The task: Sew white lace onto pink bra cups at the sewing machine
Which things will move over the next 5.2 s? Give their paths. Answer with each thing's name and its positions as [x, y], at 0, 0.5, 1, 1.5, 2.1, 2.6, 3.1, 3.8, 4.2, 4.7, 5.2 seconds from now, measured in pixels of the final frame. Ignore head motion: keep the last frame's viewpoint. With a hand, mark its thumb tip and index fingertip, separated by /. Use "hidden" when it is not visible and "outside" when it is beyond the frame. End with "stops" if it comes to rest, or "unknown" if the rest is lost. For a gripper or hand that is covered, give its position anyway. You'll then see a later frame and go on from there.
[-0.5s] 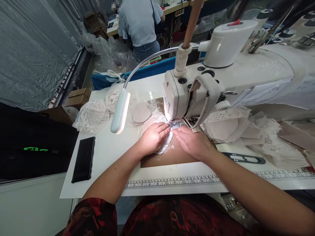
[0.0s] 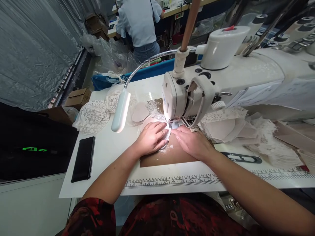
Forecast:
pink bra cup with white lace: [157, 131] [156, 130] [156, 131] [156, 131] [156, 130] [156, 130] [156, 130] [156, 132] [156, 131] [154, 126] [152, 124]
left hand: [168, 141]/[170, 130] [164, 140]/[160, 141] [162, 138]/[160, 143] [167, 141]/[171, 135] [168, 141]/[170, 132] [166, 145]/[170, 140] [166, 145]/[170, 140] [168, 141]/[171, 134] [168, 137]/[170, 131] [166, 135]/[170, 131] [164, 133]/[168, 126]
right hand: [180, 135]/[172, 133] [176, 140]/[169, 140] [176, 140]/[170, 140] [178, 140]/[171, 138] [178, 139]/[171, 136] [178, 148]/[171, 145] [178, 145]/[173, 145] [178, 144]/[173, 143] [177, 142]/[174, 142] [179, 135]/[172, 133] [180, 135]/[172, 133]

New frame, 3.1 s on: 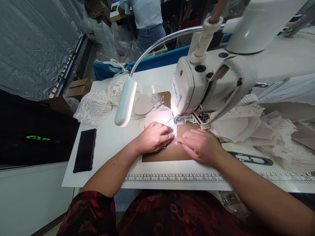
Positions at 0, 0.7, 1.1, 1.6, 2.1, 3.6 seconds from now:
pink bra cup with white lace: [160, 125] [160, 127] [160, 126] [159, 121] [157, 119] [159, 130]
left hand: [171, 141]/[175, 136] [173, 137]/[176, 130] [172, 133]/[175, 127] [171, 131]/[175, 126] [169, 129]/[173, 121] [175, 135]/[175, 128]
right hand: [183, 142]/[177, 141] [182, 140]/[177, 140] [183, 138]/[179, 139] [185, 132]/[177, 129] [186, 132]/[177, 129] [183, 140]/[181, 139]

